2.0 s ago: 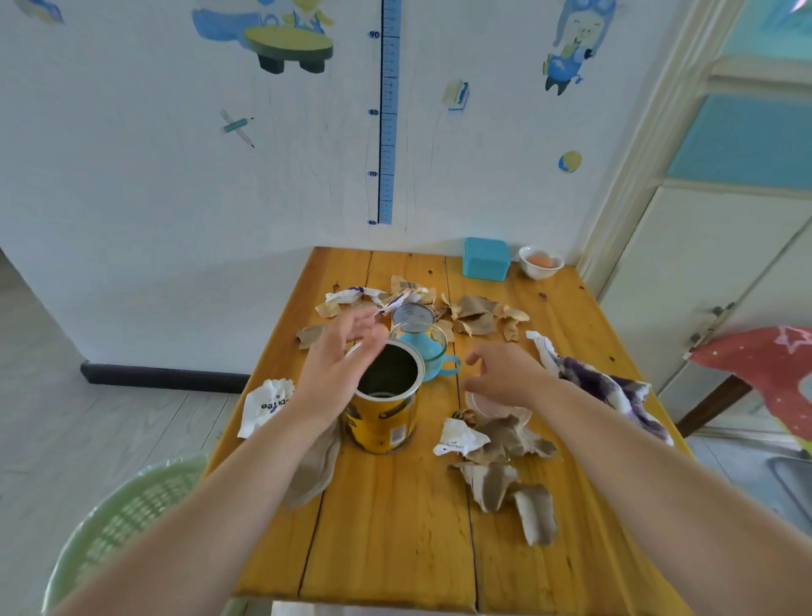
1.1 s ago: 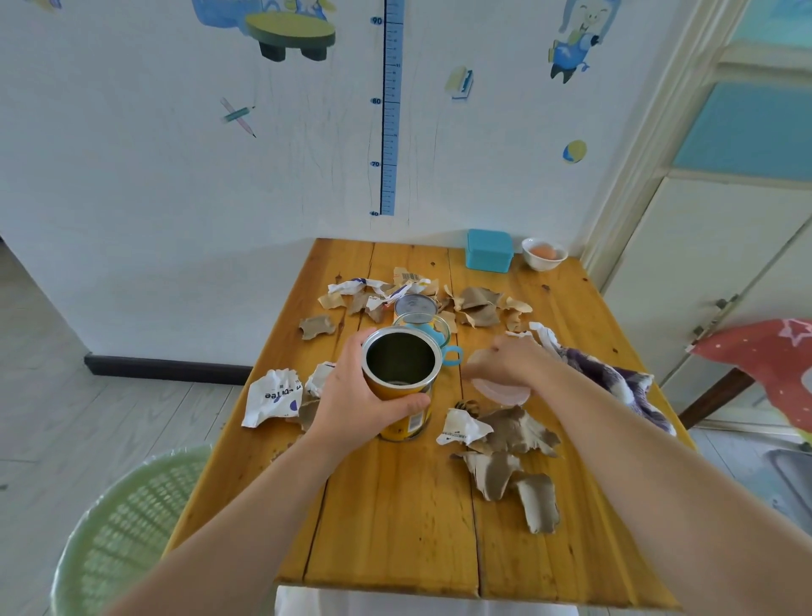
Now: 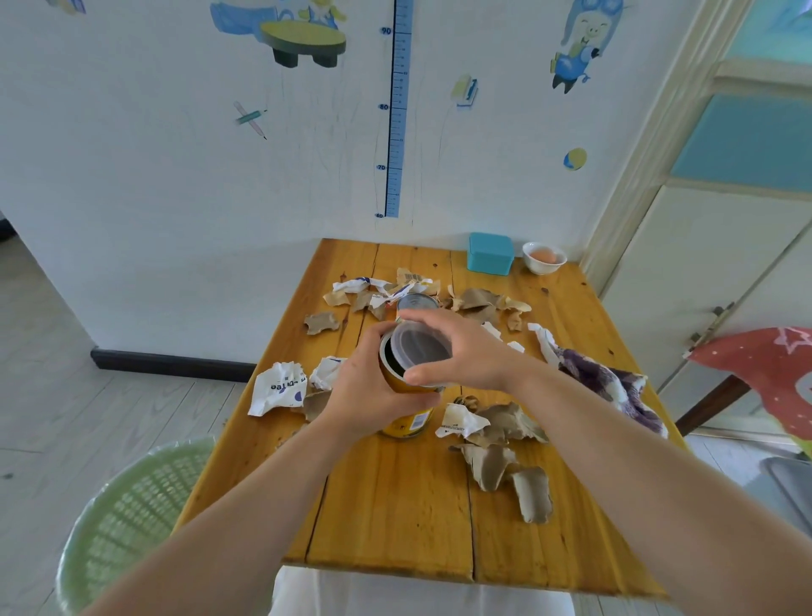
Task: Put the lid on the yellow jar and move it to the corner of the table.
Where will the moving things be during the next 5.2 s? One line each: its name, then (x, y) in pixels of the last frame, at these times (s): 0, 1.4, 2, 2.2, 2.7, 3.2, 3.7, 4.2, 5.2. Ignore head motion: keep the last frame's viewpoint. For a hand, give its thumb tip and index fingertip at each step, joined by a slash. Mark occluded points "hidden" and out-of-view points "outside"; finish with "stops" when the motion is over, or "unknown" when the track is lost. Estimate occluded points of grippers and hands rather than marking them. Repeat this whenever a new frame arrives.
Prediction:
translucent plastic lid: (420, 348) (403, 349) (399, 363) (401, 364) (400, 362) (404, 363) (404, 360) stops
left hand: (444, 397)/(408, 324) (386, 325)/(389, 307) (418, 371)/(393, 333) (413, 374)/(396, 336) (414, 381)/(398, 340) (421, 408)/(395, 344) (423, 402)/(400, 352) (418, 380)/(412, 349) (409, 334)/(376, 304)
right hand: (397, 370)/(395, 308) (437, 325)/(426, 305) (434, 339)/(416, 326) (418, 347)/(416, 322) (417, 345)/(416, 324) (410, 361)/(413, 332) (428, 355)/(418, 330) (427, 348)/(420, 325) (435, 328)/(420, 325)

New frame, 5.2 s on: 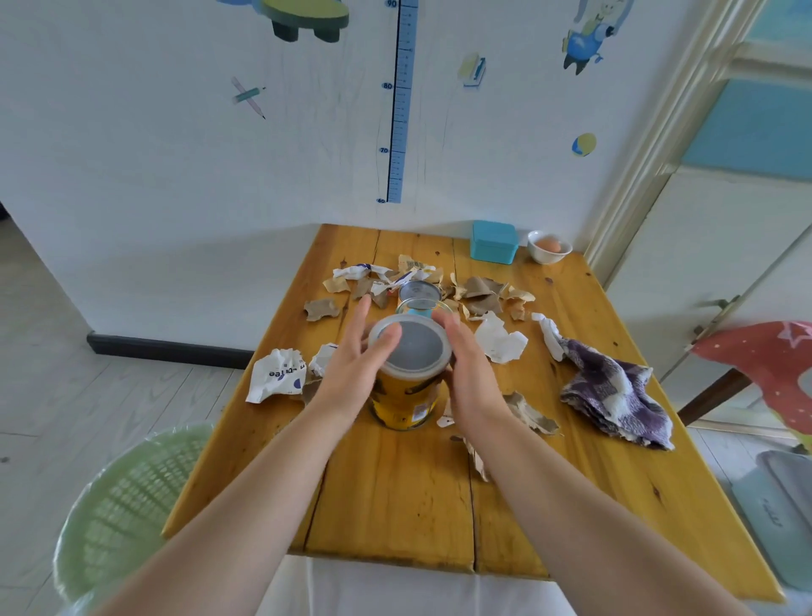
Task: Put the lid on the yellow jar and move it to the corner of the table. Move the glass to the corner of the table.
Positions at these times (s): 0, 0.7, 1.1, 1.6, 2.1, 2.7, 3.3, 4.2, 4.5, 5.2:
yellow jar: (407, 381) (432, 339) (471, 239) (454, 223) (447, 227) (444, 221) stops
translucent plastic lid: (410, 344) (440, 305) (482, 204) (459, 196) (452, 206) (448, 199) stops
glass cup with blue handle: (421, 306) (421, 306) (421, 306) (421, 306) (421, 306) (421, 306) (421, 306) (421, 322) (436, 280) (501, 221)
left hand: (412, 321)/(378, 290) (446, 348)/(415, 289) (389, 253)/(387, 246) (391, 293)/(371, 274) (393, 290)/(372, 276) (393, 289)/(372, 278) stops
right hand: (438, 315)/(423, 313) (411, 363)/(449, 292) (447, 248)/(493, 207) (434, 227)/(483, 189) (428, 231)/(475, 201) (429, 224)/(482, 205) (443, 321)/(448, 303) (448, 330)/(456, 342) (470, 296)/(476, 305) (524, 240)/(518, 245)

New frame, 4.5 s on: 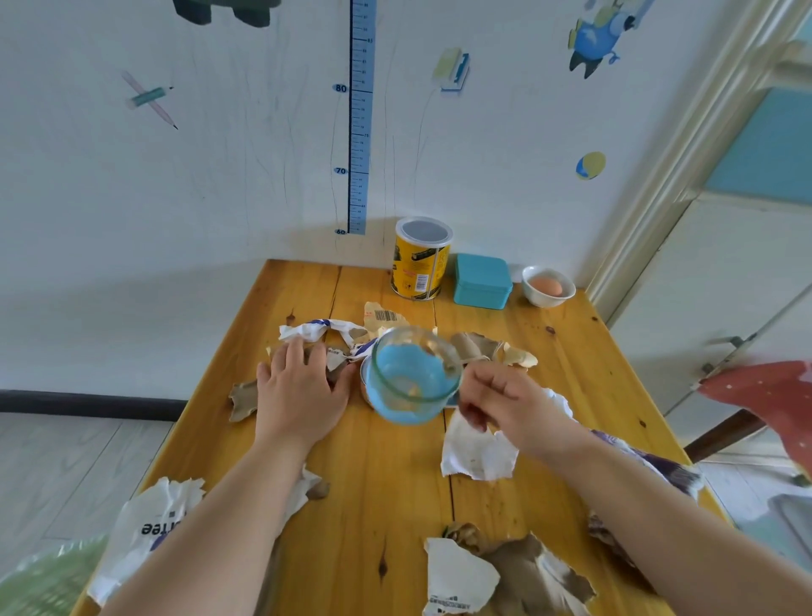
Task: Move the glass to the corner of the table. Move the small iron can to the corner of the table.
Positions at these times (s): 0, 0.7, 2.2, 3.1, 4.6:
glass cup with blue handle: (411, 376) (493, 264) (491, 256) stops
small metal can: (389, 374) (389, 374) (389, 374) (395, 332) (351, 264)
left hand: (348, 363)/(321, 347) (352, 364)/(323, 346) (354, 365)/(325, 346) (357, 368)/(326, 349) (364, 369)/(327, 339)
right hand: (459, 386)/(469, 409) (520, 283)/(514, 292) (423, 330)/(428, 336) (367, 351)/(408, 311) (345, 265)/(367, 243)

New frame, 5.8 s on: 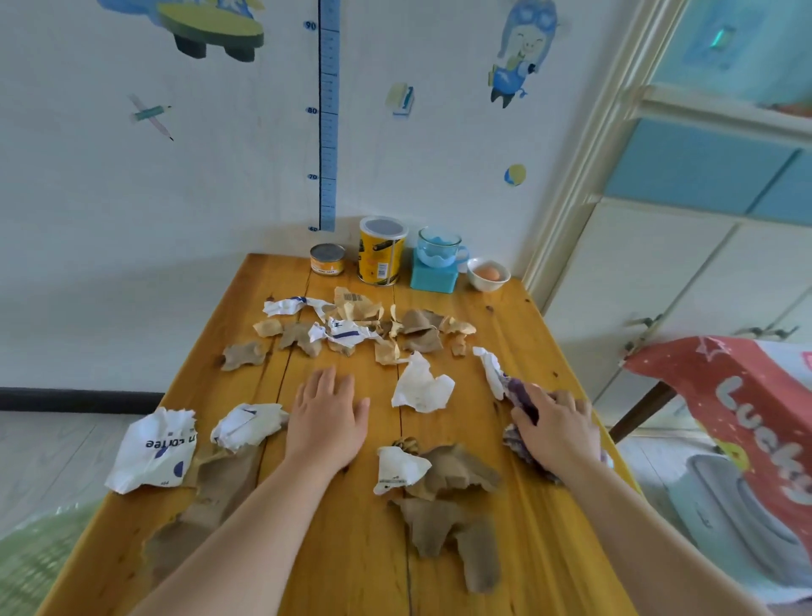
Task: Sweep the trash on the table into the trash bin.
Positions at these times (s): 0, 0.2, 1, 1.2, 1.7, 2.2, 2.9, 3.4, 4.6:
purple checked cloth: (539, 425) (530, 419) (530, 356) (503, 338) (434, 353) (472, 318) (399, 304) (363, 320) (423, 341)
twisted white tissue: (491, 371) (470, 366) (431, 406) stops
white paper strip with blue print: (293, 306) (293, 306) (293, 306) (293, 306) (293, 306) (293, 306) (293, 306) (302, 299) (315, 312)
white paper scrap with blue stripe: (343, 333) (343, 333) (343, 333) (343, 333) (280, 360) (271, 364) stops
folded brown paper scrap: (422, 326) (422, 326) (422, 326) (422, 326) (362, 345) (357, 360) stops
left hand: (366, 393)/(348, 365) (364, 391)/(348, 365) (358, 385)/(346, 360) (357, 379)/(348, 370) (364, 370)/(340, 379) (371, 375)/(344, 384) (373, 370)/(349, 377) (370, 370)/(344, 381) (358, 390)/(338, 376)
right hand: (517, 403)/(524, 384) (499, 391)/(499, 376) (535, 341)/(535, 336) (500, 323)/(497, 313) (418, 341)/(404, 334) (471, 303)/(466, 295) (403, 280)/(388, 269) (356, 310)/(333, 309) (433, 316)/(415, 301)

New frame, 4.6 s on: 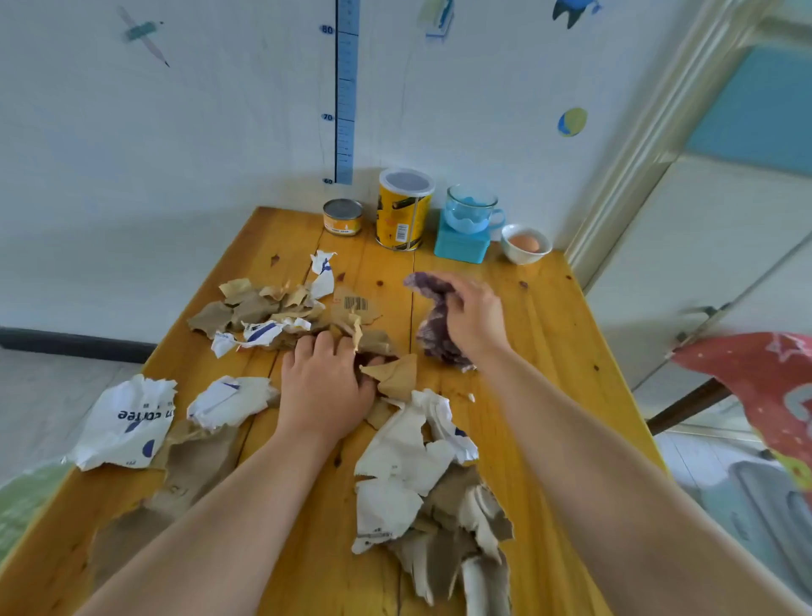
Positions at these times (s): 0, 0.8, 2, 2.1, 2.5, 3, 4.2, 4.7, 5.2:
purple checked cloth: (440, 320) (447, 373) (455, 422) (460, 421) (642, 519) (508, 508) (483, 543) (491, 490) (465, 428)
white tissue piece: (403, 447) (383, 479) (369, 433) (377, 435) (377, 435) (377, 435) (377, 435) (377, 435) (365, 427)
twisted white tissue: (447, 427) (429, 435) (406, 438) (417, 437) (417, 437) (417, 437) (417, 437) (417, 437) (390, 400)
crumpled brown paper scrap: (467, 504) (467, 504) (403, 486) (406, 485) (406, 485) (402, 481) (368, 490) (361, 488) (361, 488)
torn brown paper scrap: (431, 559) (431, 559) (431, 559) (431, 559) (431, 559) (387, 577) (324, 603) stops
curled brown paper scrap: (486, 586) (486, 586) (475, 570) (477, 570) (477, 570) (448, 572) (377, 556) (369, 546) (369, 546)
left hand: (362, 369)/(341, 352) (349, 373)/(336, 347) (337, 402)/(330, 385) (336, 403)/(331, 385) (327, 423)/(330, 390) (304, 449)/(309, 404) (294, 441)/(299, 403) (305, 449)/(311, 422) (290, 446)/(310, 409)
right hand: (455, 290)/(435, 271) (443, 351)/(420, 333) (448, 397)/(424, 373) (469, 387)/(440, 363) (642, 490)/(609, 458) (498, 474)/(481, 439) (464, 506)/(463, 460) (509, 456)/(488, 412) (447, 407)/(439, 370)

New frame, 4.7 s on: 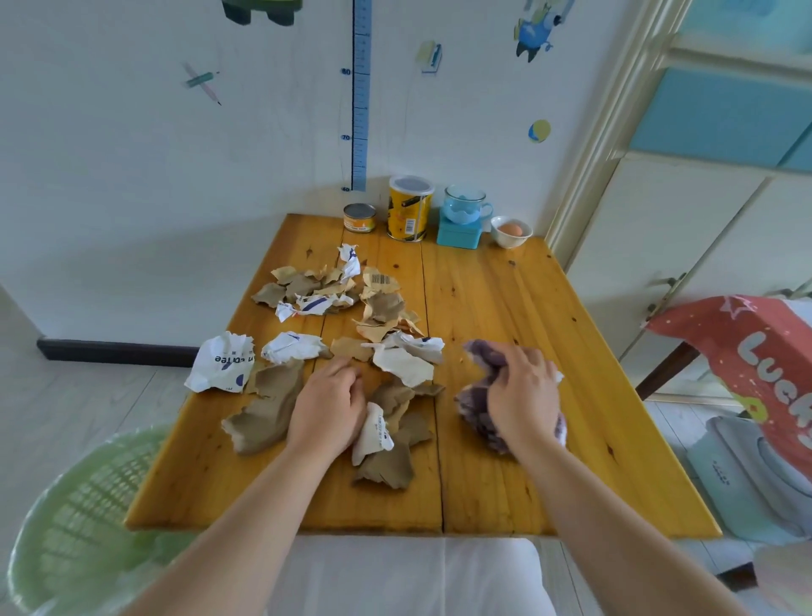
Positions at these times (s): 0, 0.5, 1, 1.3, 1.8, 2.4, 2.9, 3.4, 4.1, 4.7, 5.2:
purple checked cloth: (497, 396) (474, 364) (437, 315) (354, 303) (149, 359) (80, 427) (86, 449) (76, 413) (304, 361) (223, 375) (177, 371)
green mesh trash bin: (91, 521) (91, 521) (91, 521) (91, 521) (91, 521) (91, 521) (110, 523) (71, 509) (60, 408) (77, 389) (83, 375)
long brown paper piece: (265, 406) (265, 406) (265, 406) (265, 406) (265, 406) (265, 406) (265, 406) (265, 406) (265, 406) (171, 411) (94, 414)
left hand: (357, 376)/(358, 361) (346, 374)/(356, 351) (339, 373)/(353, 349) (290, 333)/(302, 321) (48, 392)/(69, 394) (87, 547)/(57, 599) (141, 579)/(144, 585) (57, 556)/(56, 544) (33, 466)/(17, 449) (46, 447)/(33, 423) (58, 430)/(40, 412)
right hand: (508, 369)/(491, 342) (459, 348)/(450, 324) (452, 283)/(428, 260) (366, 271)/(337, 246) (145, 314)/(107, 305) (60, 395)/(19, 398) (66, 416)/(31, 417) (65, 376)/(28, 368) (303, 324)/(290, 308) (240, 342)/(229, 323) (191, 326)/(177, 312)

